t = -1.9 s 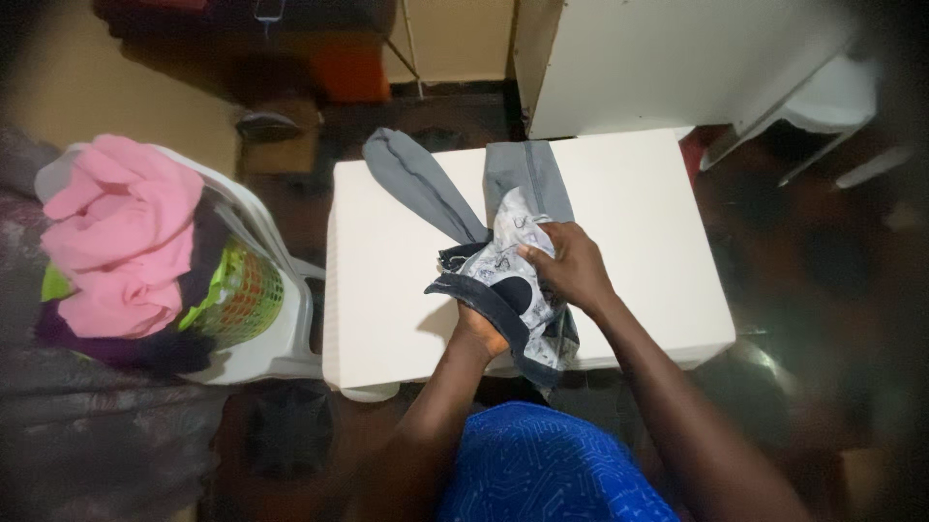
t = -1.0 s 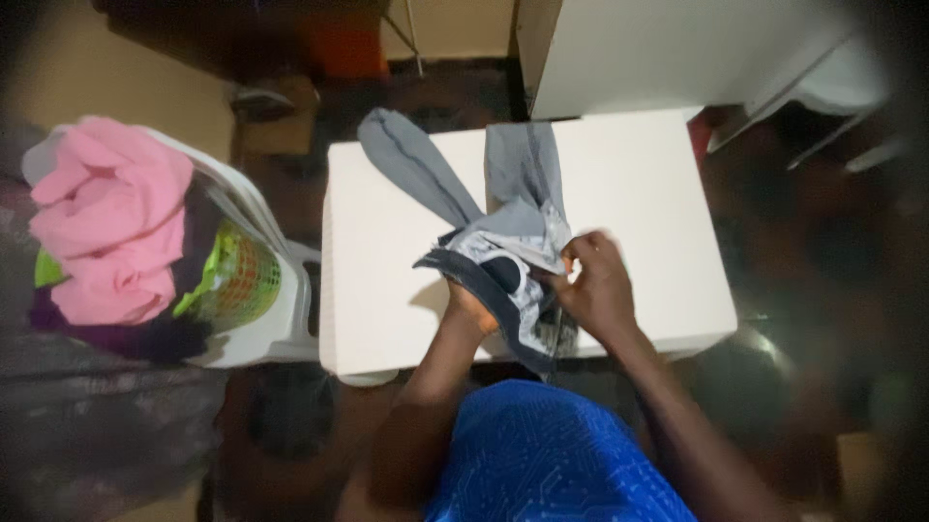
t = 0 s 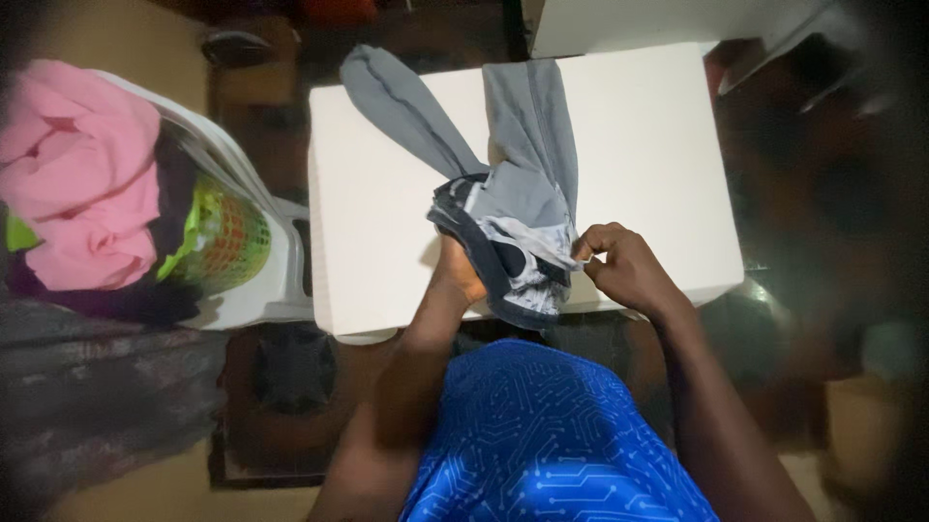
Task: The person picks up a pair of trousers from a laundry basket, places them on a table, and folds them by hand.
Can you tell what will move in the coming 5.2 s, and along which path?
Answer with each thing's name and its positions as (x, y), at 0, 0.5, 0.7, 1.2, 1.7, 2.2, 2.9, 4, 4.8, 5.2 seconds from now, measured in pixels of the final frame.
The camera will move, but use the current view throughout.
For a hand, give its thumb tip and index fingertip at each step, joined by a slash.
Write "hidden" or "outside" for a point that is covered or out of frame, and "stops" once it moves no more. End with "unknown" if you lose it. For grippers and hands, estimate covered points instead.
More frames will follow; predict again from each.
grey inside-out trousers: (505, 194) (490, 194) (486, 190) (482, 199) (484, 208) (466, 206) (470, 204) (485, 207) (492, 223) (499, 202)
left hand: (445, 200)/(510, 201) (403, 215)/(474, 196) (399, 216)/(465, 202) (383, 251)/(393, 261) (470, 212)/(481, 198) (393, 184)/(428, 193) (424, 188)/(435, 193) (458, 182)/(469, 192) (435, 189)/(439, 195) (434, 227)/(405, 238)
right hand: (585, 267)/(578, 264) (568, 265)/(562, 261) (552, 274)/(539, 269) (562, 234)/(555, 223) (513, 207)/(502, 170) (513, 179)/(515, 180) (511, 222)/(529, 216) (545, 205)/(548, 216) (568, 168)/(568, 194) (596, 141)/(581, 166)

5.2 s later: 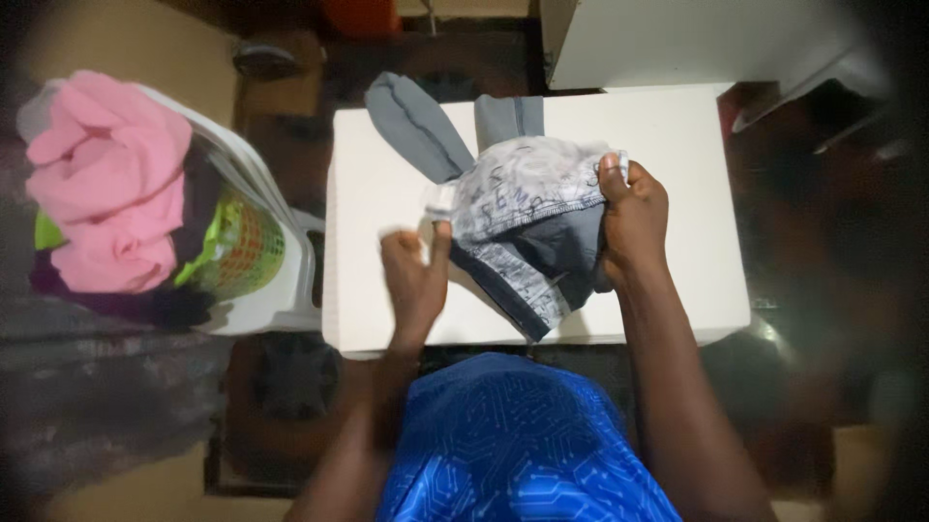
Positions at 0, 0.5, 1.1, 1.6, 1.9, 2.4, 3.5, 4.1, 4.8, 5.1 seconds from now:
grey inside-out trousers: (511, 210) (510, 206) (491, 217) (491, 218) (498, 220) (486, 212) (491, 215) (482, 207) (484, 216) (492, 221)
left hand: (447, 230)/(418, 240) (423, 188)/(422, 171) (414, 188)/(425, 174) (435, 211)/(412, 207) (449, 197)/(445, 228) (467, 199)/(458, 223) (477, 210)/(478, 190) (439, 173)/(439, 174) (454, 193)/(453, 203) (473, 216)/(462, 225)
right hand: (608, 156)/(592, 179) (657, 148)/(640, 175) (587, 177)/(593, 167) (586, 174)/(589, 175) (575, 165)/(584, 160) (515, 201)/(515, 212) (519, 207)/(512, 214) (511, 220)/(516, 211) (498, 251)/(510, 222) (521, 254)/(522, 237)

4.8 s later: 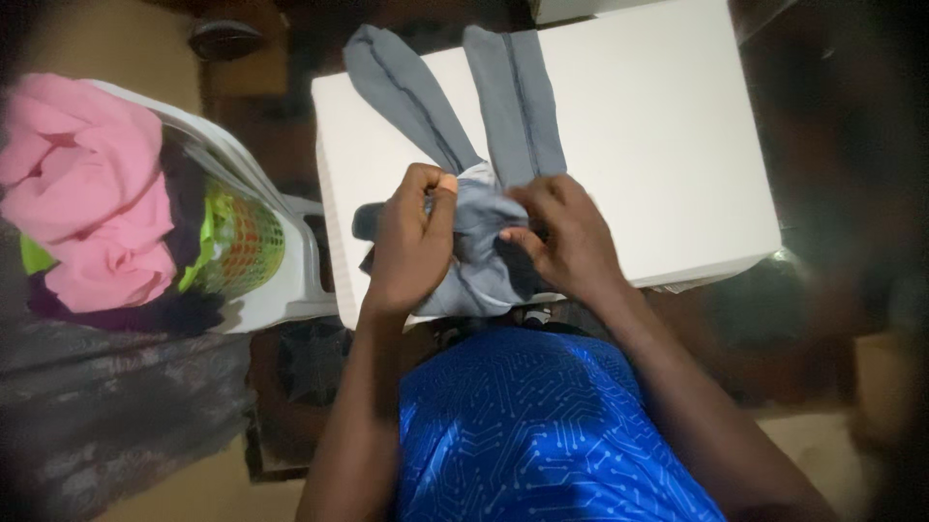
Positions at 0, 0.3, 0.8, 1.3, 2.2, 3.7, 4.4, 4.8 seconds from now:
left hand: (451, 180)/(450, 189) (474, 201)/(463, 210) (463, 192)/(474, 211) (451, 190)/(472, 206) (463, 190)/(466, 209) (439, 169)/(449, 184) (477, 192)/(475, 217) (482, 196)/(486, 214)
right hand: (505, 234)/(514, 201) (531, 235)/(531, 217) (500, 253)/(516, 246) (516, 197)/(513, 184) (523, 233)/(524, 212) (525, 224)/(524, 216) (520, 212)/(520, 205) (512, 182)/(512, 198)

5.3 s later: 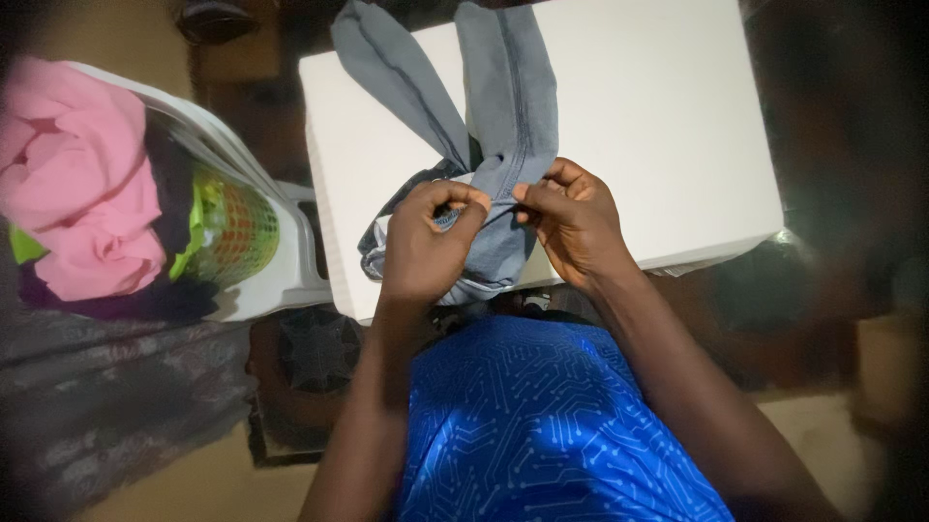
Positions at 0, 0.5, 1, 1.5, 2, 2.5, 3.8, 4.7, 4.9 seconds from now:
grey inside-out trousers: (493, 181) (492, 174) (492, 170) (489, 164) (483, 163) (490, 165) (492, 195) stops
left hand: (483, 202)/(482, 200) (500, 219)/(497, 214) (499, 207)/(499, 216) (482, 191)/(489, 201) (505, 196)/(487, 210) (472, 178)/(483, 172) (501, 234)/(484, 225) (431, 210)/(425, 217) (426, 198)/(420, 194)
right hand: (523, 187)/(527, 172) (525, 197)/(535, 168) (529, 186)/(546, 164) (516, 200)/(530, 170) (512, 212)/(517, 185) (516, 199)/(520, 195) (534, 159)/(533, 144) (613, 178)/(630, 182) (605, 170)/(620, 167)

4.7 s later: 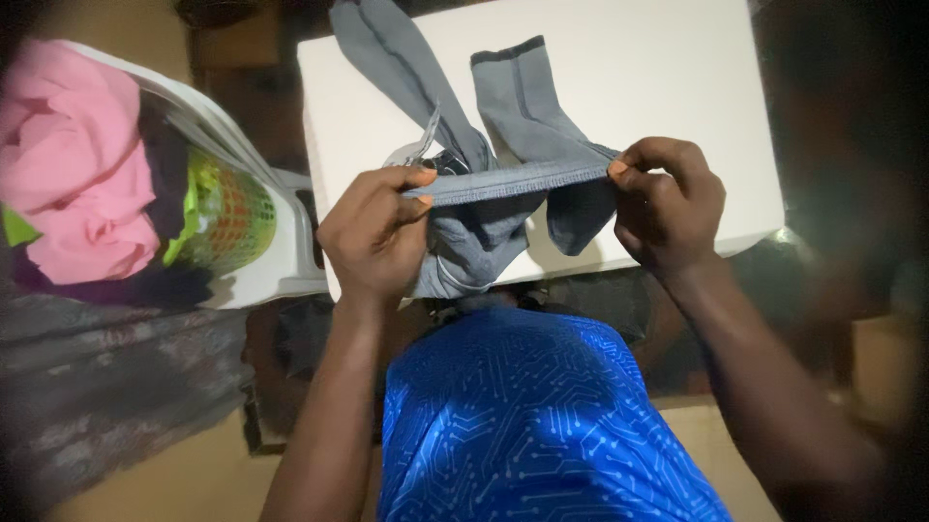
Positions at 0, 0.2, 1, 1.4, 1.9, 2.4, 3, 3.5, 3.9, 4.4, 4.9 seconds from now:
grey inside-out trousers: (486, 188) (486, 189) (484, 193) (483, 192) (476, 197) (469, 198) (461, 210) (455, 205) (469, 208) (463, 202) (461, 215)
left hand: (424, 198)/(418, 206) (419, 186)/(413, 182) (462, 176)/(469, 190) (481, 210)/(459, 181) (442, 153)/(444, 169) (411, 135)/(437, 158) (364, 115)/(406, 150) (368, 100)/(388, 141) (454, 154)/(435, 161) (417, 129)/(414, 141) (419, 145)/(426, 166)
right hand: (610, 169)/(628, 173) (603, 161)/(618, 157) (520, 205)/(512, 193) (522, 199)/(540, 186) (517, 189)/(509, 178) (511, 224)/(508, 200) (525, 210)/(523, 204) (518, 210)/(521, 197) (521, 184)/(532, 185) (536, 180)/(539, 174) (545, 214)/(533, 200)

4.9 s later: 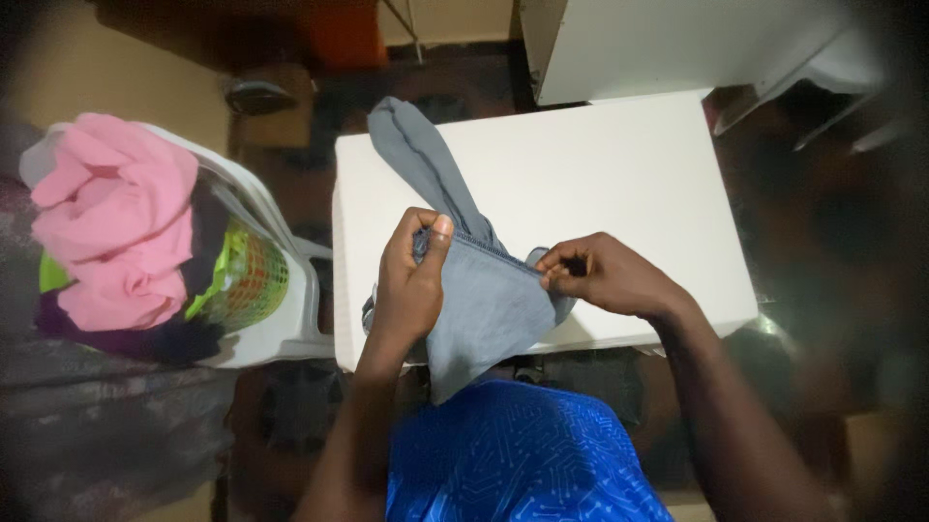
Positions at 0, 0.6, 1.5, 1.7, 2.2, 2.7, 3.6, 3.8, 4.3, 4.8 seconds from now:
grey inside-out trousers: (476, 283) (483, 276) (490, 285) (492, 286) (488, 290) (487, 285) (479, 271) (476, 275) (477, 274) (474, 246)
left hand: (446, 221)/(449, 239) (473, 224)/(467, 220) (497, 242)/(483, 240) (488, 244)/(490, 241) (509, 253)/(496, 249) (477, 288)/(484, 264) (447, 275)/(430, 275) (426, 282)/(426, 276) (458, 285)/(473, 261) (521, 270)/(520, 259)
right hand: (550, 286)/(539, 273) (544, 261)/(544, 262) (554, 263)/(553, 261) (553, 264)/(550, 260) (547, 269)/(544, 265) (580, 268)/(581, 262) (578, 274)/(585, 266) (570, 278)/(569, 265) (548, 275)/(545, 264) (526, 270)/(526, 262)

